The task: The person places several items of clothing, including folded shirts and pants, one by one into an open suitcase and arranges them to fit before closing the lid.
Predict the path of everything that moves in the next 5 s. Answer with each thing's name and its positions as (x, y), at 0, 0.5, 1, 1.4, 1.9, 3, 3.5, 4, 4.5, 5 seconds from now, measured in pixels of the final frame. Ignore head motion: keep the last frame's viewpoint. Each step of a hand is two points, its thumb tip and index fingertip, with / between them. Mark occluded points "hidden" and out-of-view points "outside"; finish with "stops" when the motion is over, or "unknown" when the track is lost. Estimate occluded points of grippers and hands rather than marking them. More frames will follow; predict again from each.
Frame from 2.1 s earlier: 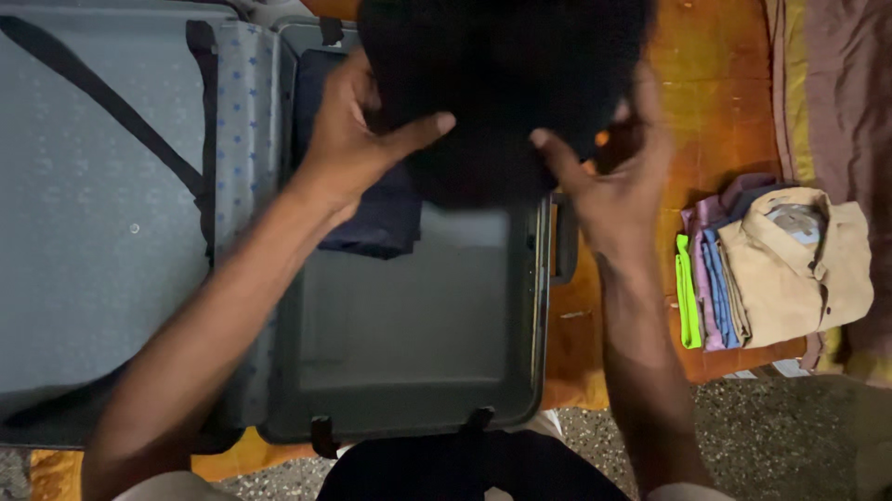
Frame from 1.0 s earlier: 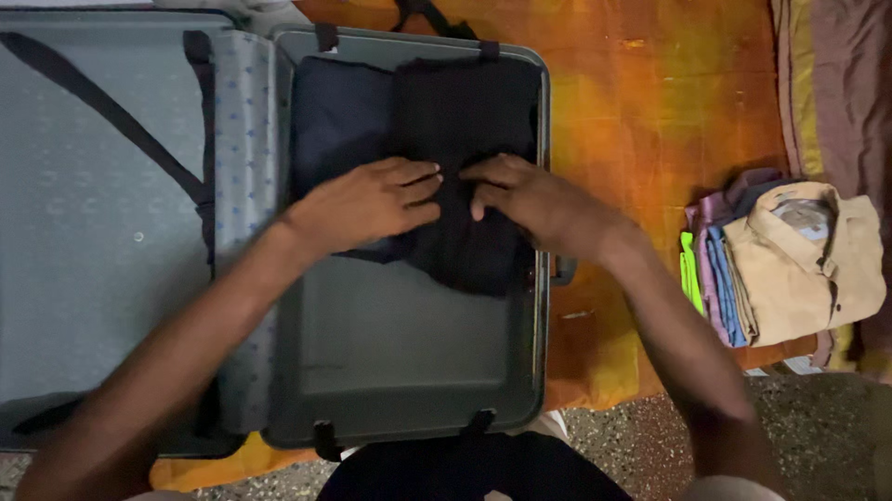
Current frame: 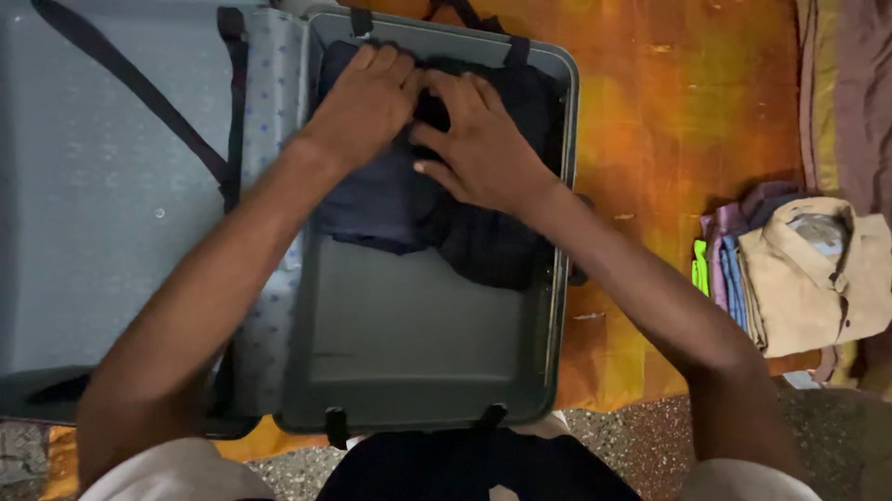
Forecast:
folded black pants: (495, 174) (500, 180) (491, 181) (507, 189) (493, 189) (511, 205) stops
left hand: (398, 106)/(413, 78) (392, 118)/(409, 76) (418, 184)/(411, 147) (453, 253)/(442, 242) (438, 288)/(456, 245) (526, 147)/(556, 85) (504, 157)/(521, 103) stops
right hand: (417, 165)/(412, 133) (447, 171)/(454, 160) (435, 204)/(437, 135) (445, 212)/(442, 141) (466, 221)/(460, 127) (599, 133)/(607, 93) (532, 3)/outside outside outside outside

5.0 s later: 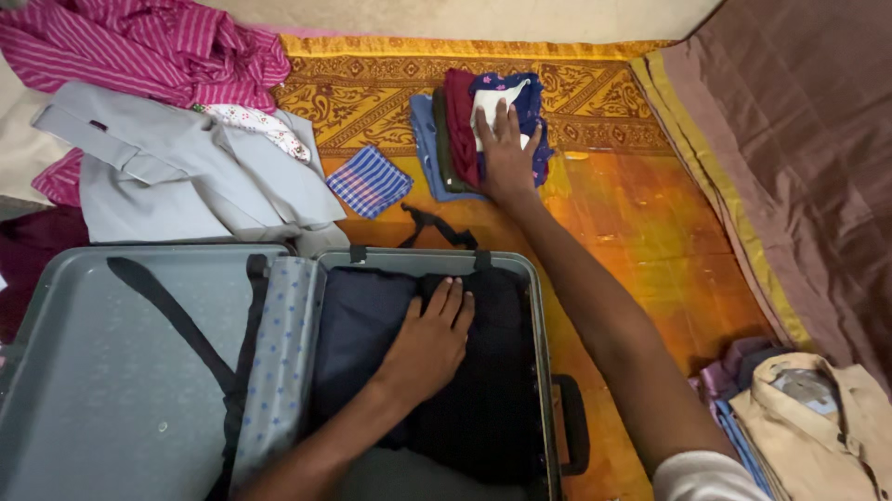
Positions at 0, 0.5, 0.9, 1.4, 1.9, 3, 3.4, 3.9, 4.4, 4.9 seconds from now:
navy floral and white garment: (509, 122) (509, 107) (567, 130) (684, 183) (652, 228) stops
folded maroon and olive clothes: (459, 128) (459, 128) (459, 128) (459, 128) (459, 128) (485, 122) (482, 128) (496, 111) (531, 141) (517, 252)
left hand: (464, 340)/(467, 294) (460, 339)/(465, 293) (461, 342)/(464, 297) (457, 341)/(462, 297) (463, 339)/(467, 294) (461, 341)/(466, 293) (461, 342)/(464, 292) (461, 334)/(464, 289) (468, 143)/(478, 168) (445, 193)/(479, 165)
right hand: (479, 168)/(480, 107) (505, 144)/(497, 103) (597, 128)/(587, 120) (690, 214)/(706, 179) (556, 237)/(561, 184) (472, 163)/(485, 128) (458, 188)/(464, 127) (527, 117)/(530, 104) (557, 133)/(556, 127) (517, 306)/(503, 246)

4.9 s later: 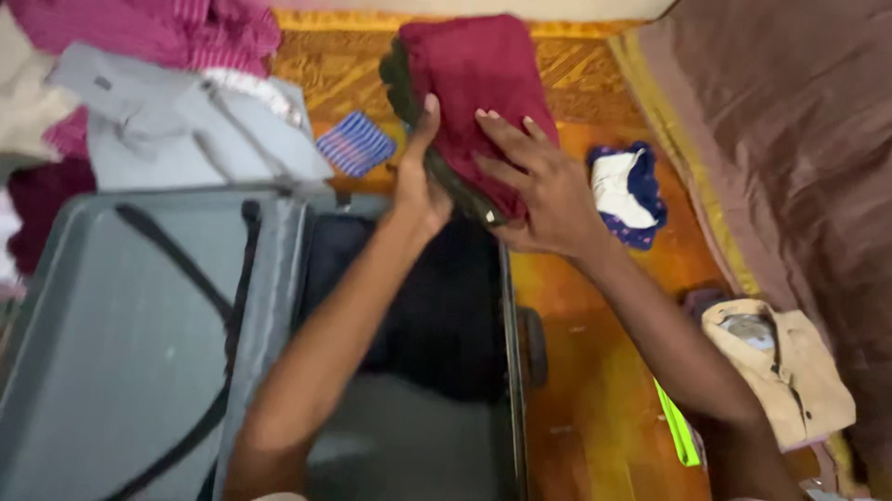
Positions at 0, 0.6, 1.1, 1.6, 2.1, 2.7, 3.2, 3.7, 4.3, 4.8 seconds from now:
folded maroon and olive clothes: (471, 111) (311, 431) (361, 448) (356, 443) (355, 434) (354, 450) (343, 448) (349, 445) (361, 450) (359, 452)
left hand: (424, 105)/(460, 88) (190, 406)/(253, 328) (359, 441)/(308, 383) (364, 414)/(334, 355) (375, 397)/(401, 336) (360, 405)/(410, 363) (360, 390)/(381, 340) (346, 410)/(355, 339) (357, 423)/(355, 374) (360, 440)/(351, 397)
right hand: (487, 220)/(476, 158) (468, 473)/(382, 444) (465, 471)/(408, 490) (429, 497)/(381, 494) (349, 465)/(318, 434) outside/(299, 470) (364, 483)/(345, 439) (365, 425)/(370, 342) (383, 426)/(380, 370) (381, 440)/(367, 380)

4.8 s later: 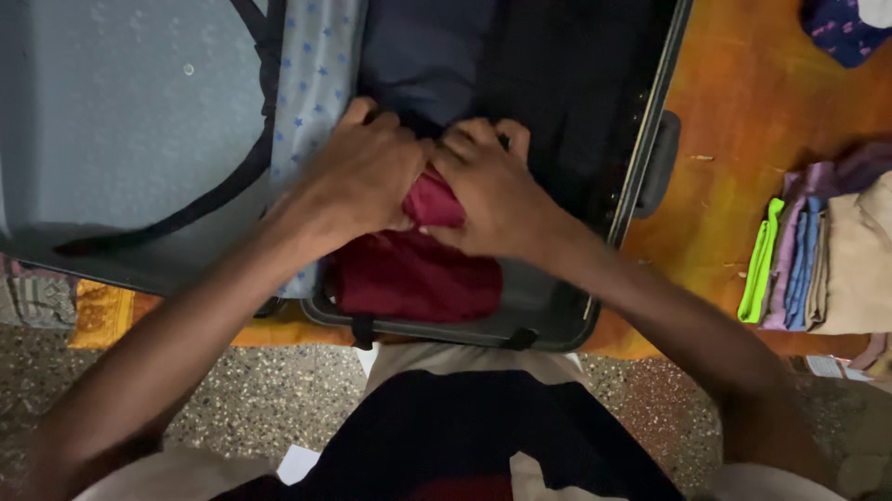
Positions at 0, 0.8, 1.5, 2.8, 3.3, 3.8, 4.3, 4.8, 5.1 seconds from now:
folded maroon and olive clothes: (418, 237) (429, 232) (442, 220) (442, 228) (436, 235) (428, 236) (434, 217) stops
left hand: (407, 225)/(405, 177) (408, 226)/(387, 158) (418, 266)/(399, 213) (369, 211)/(379, 156) (416, 300)/(430, 178) (416, 305)/(425, 181) (472, 122)/(500, 41) (467, 127)/outside (469, 118)/outside
right hand: (431, 232)/(429, 160) (441, 230)/(442, 142) (510, 263)/(494, 206) (481, 228)/(491, 160) (466, 303)/(440, 197) (466, 315)/(440, 216) (571, 188)/(536, 99) (562, 174)/(541, 85) outside

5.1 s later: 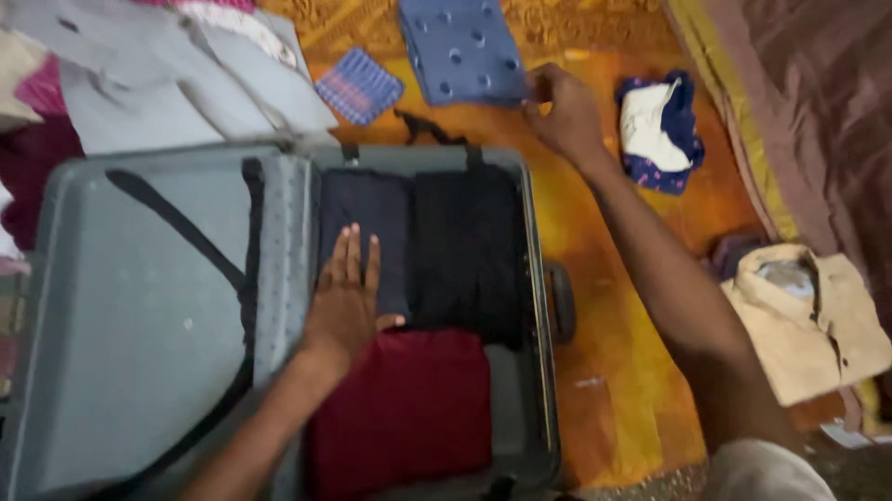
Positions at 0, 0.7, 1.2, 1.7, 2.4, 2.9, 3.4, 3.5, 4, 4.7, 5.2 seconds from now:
blue garment with circle print: (461, 47) (474, 43) (474, 47) (650, 107) (648, 314) (649, 317) (651, 325) (650, 325) (654, 326) (644, 325) (636, 318)
left hand: (403, 319)/(370, 238) (400, 315)/(377, 226) (402, 308)/(386, 229) (516, 206)/(527, 145) (597, 237)/(600, 223) (703, 275)/(725, 257) (719, 269)/(719, 265) (705, 263)/(726, 264) (690, 268)/(738, 277) (667, 293)/(696, 296) (681, 286)/(698, 283)
right hand: (525, 101)/(532, 84) (494, 39)/(513, 53) (501, 41)/(492, 32) (673, 91)/(657, 54) (752, 251)/(743, 223) (713, 328)/(753, 321) (698, 324)/(721, 314) (693, 321)/(737, 304) (704, 314)/(727, 288) (706, 325)/(739, 301) (707, 328)/(750, 316)

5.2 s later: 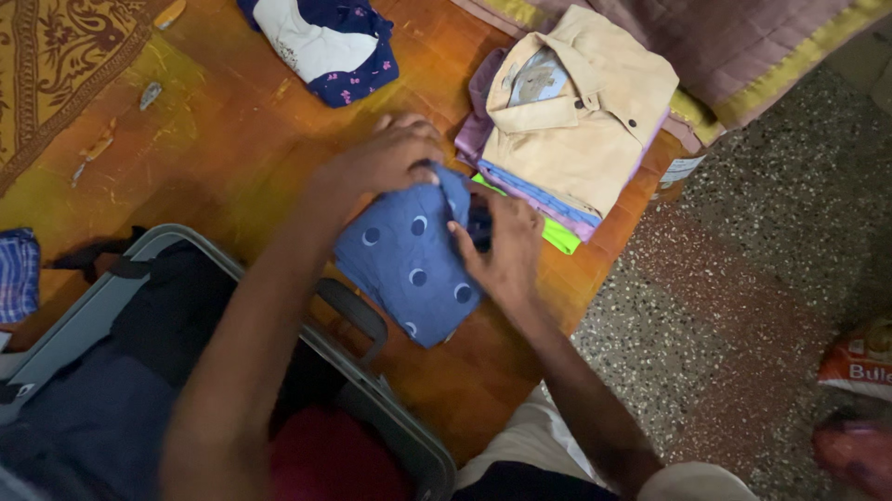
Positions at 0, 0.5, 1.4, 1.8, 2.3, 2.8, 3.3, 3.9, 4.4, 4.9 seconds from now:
blue garment with circle print: (417, 253) (431, 247) (423, 239) (422, 246) (428, 253) (426, 253) (439, 237) (271, 389) (333, 413) (338, 413)
left hand: (430, 186)/(442, 167) (443, 157)/(428, 145) (406, 191)/(393, 195) (411, 232)/(417, 142) (416, 224)/(420, 178) (393, 211)/(372, 187) (384, 245)/(359, 209) (291, 496)/(309, 494) outside (337, 495)/(317, 464)
right hand: (457, 227)/(475, 188) (509, 219)/(523, 201) (469, 260)/(529, 211) (410, 284)/(458, 211) (449, 282)/(436, 247) (456, 267)/(472, 213) (478, 240)/(485, 223) (235, 375)/(166, 330) (279, 415)/(220, 392) (285, 408)/(224, 406)

